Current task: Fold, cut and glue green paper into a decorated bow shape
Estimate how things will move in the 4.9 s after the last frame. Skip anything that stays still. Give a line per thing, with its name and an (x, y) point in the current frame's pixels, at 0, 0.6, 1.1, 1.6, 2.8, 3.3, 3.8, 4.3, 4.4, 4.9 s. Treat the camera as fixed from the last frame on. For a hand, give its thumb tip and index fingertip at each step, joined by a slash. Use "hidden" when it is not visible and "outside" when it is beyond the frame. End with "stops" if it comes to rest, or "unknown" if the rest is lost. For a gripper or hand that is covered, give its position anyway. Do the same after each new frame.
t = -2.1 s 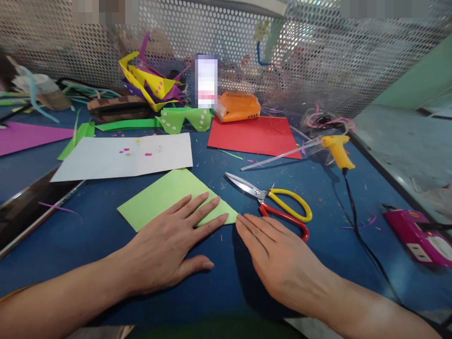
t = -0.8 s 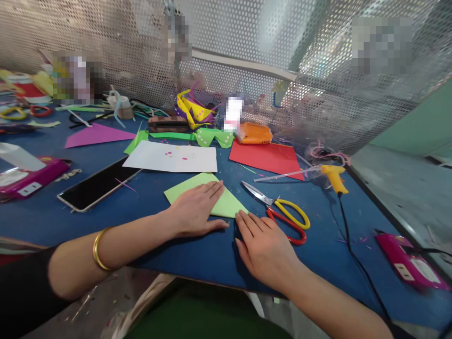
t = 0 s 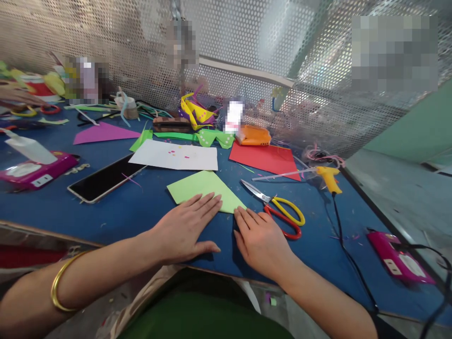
light green paper sheet: (205, 190) (205, 193) (206, 193) (206, 193) (239, 169) (227, 171) (223, 161) (222, 155) (224, 154) (230, 147)
left hand: (221, 250)/(223, 204) (193, 242)/(192, 205) (190, 236)/(183, 203) (192, 200)/(192, 192) (227, 166)/(233, 160) (216, 164)/(219, 162) (211, 157)/(216, 157) (212, 155)/(217, 154) (212, 149)/(218, 151) (208, 133)/(220, 140)
right hand: (236, 229)/(234, 211) (237, 229)/(233, 211) (239, 228)/(233, 211) (242, 225)/(233, 213) (255, 170)/(251, 173) (260, 167)/(257, 175) (247, 174)/(241, 185) (238, 184)/(239, 193) (239, 183)/(240, 192) (242, 178)/(246, 192)

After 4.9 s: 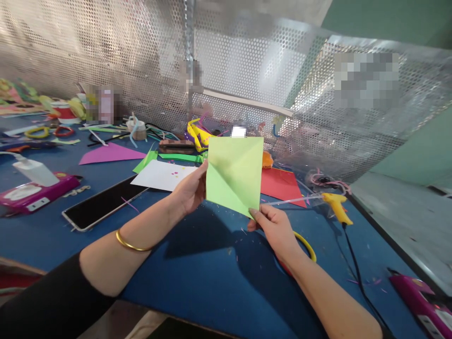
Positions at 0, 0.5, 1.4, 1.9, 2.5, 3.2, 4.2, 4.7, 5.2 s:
light green paper sheet: (235, 174) (236, 173) (237, 174) (233, 192) (233, 206) (235, 214) (229, 217) (240, 190) (245, 184)
left hand: (214, 160)/(225, 166) (215, 160)/(226, 166) (213, 164)/(226, 167) (218, 170)/(222, 178) (225, 174)/(225, 185) (224, 179)/(228, 186) (224, 180)/(226, 187) (211, 158)/(228, 175) (228, 174)/(229, 182)
right hand: (248, 208)/(252, 223) (248, 208)/(251, 224) (249, 210)/(248, 219) (259, 199)/(274, 180) (256, 184)/(258, 167) (258, 186)/(259, 174) (246, 194)/(253, 175) (268, 182)/(266, 177) unknown

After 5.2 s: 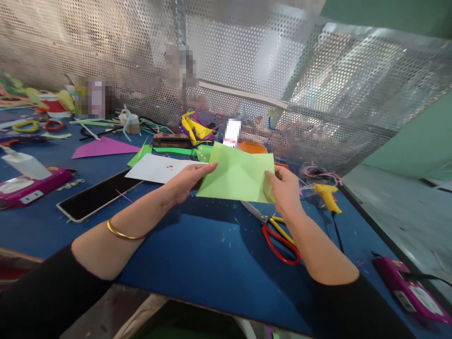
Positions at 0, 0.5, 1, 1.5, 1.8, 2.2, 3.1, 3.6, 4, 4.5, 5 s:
light green paper sheet: (237, 175) (236, 175) (234, 173) (235, 175) (230, 176) (229, 182) (235, 206) (242, 197) (241, 198) stops
left hand: (220, 165)/(222, 173) (209, 153)/(221, 167) (204, 151)/(218, 162) (223, 171)/(217, 179) (217, 166)/(213, 171) (217, 170)/(212, 174) (225, 173)/(220, 187) (221, 175)/(218, 179) (219, 174)/(216, 178) (218, 169)/(216, 173) (216, 167)/(214, 170)

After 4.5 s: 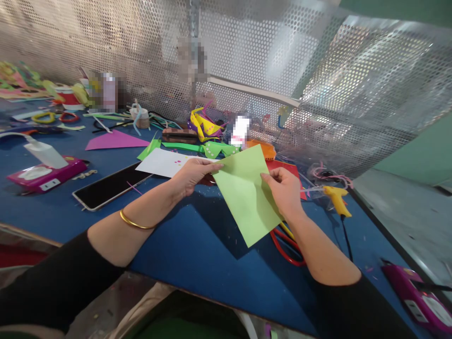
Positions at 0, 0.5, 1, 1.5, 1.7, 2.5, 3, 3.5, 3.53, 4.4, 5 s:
light green paper sheet: (248, 193) (245, 193) (242, 190) (239, 186) (239, 190) (262, 193) (261, 191) (243, 197) (243, 198) (233, 205) (226, 203)
left hand: (226, 165)/(223, 169) (224, 163)/(222, 166) (221, 162)/(219, 166) (219, 161)/(216, 165) (220, 162)/(217, 166) (230, 174)/(230, 165) (228, 160)/(224, 167) (216, 168)/(213, 159) (215, 169)/(213, 161) (217, 182)/(212, 185) (207, 202)/(205, 201)
right hand: (262, 174)/(267, 180) (259, 176)/(257, 179) (256, 177)/(262, 159) (255, 179)/(258, 161) (255, 178)/(257, 170) (274, 169)/(272, 171) (278, 167)/(275, 170) (253, 185)/(251, 183) (253, 186)/(250, 185) (248, 245)/(232, 215) (247, 228)/(233, 223)

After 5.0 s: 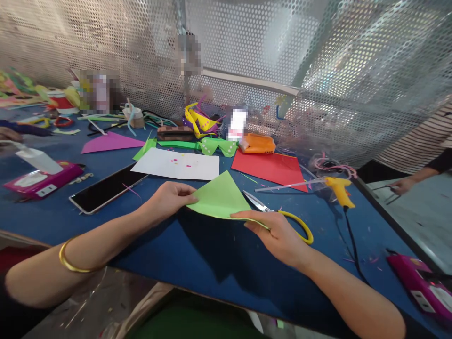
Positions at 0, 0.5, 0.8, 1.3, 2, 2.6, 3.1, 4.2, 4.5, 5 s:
light green paper sheet: (222, 201) (218, 210) (217, 209) (223, 205) (222, 202) (222, 203) (221, 202) (224, 195) (214, 196) (225, 214)
left hand: (203, 201)/(202, 200) (185, 210)/(186, 213) (188, 205)/(192, 203) (199, 211)/(192, 221) (191, 203)/(190, 211) (190, 202)/(188, 209) (190, 203)/(188, 209) (202, 207)/(195, 183) (206, 188)/(205, 188) (211, 167)/(208, 175)
right hand: (243, 225)/(229, 220) (230, 204)/(231, 210) (228, 201)/(233, 210) (235, 209)/(235, 206) (238, 190)/(246, 196) (235, 191)/(245, 193) (234, 191)/(244, 192) (239, 187)/(246, 186) (252, 211)/(256, 208) (250, 198)/(252, 195)

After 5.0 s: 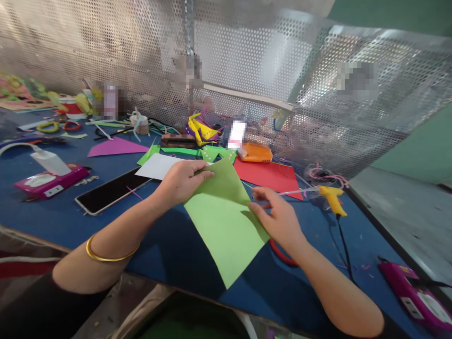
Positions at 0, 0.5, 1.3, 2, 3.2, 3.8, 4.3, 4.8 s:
light green paper sheet: (225, 218) (231, 198) (226, 205) (226, 206) (220, 209) (225, 208) (235, 197) (231, 188)
left hand: (214, 173)/(210, 180) (222, 176)/(219, 173) (223, 187)/(225, 185) (224, 186)/(228, 186) (209, 170)/(213, 175) (212, 175)/(217, 179) (223, 182)/(227, 183) (220, 179)/(225, 182)
right hand: (249, 203)/(251, 201) (254, 200)/(257, 214) (245, 207)/(244, 213) (245, 207)/(243, 211) (240, 209)/(245, 217) (246, 207)/(244, 210) (252, 200)/(250, 200) (252, 199)/(247, 196)

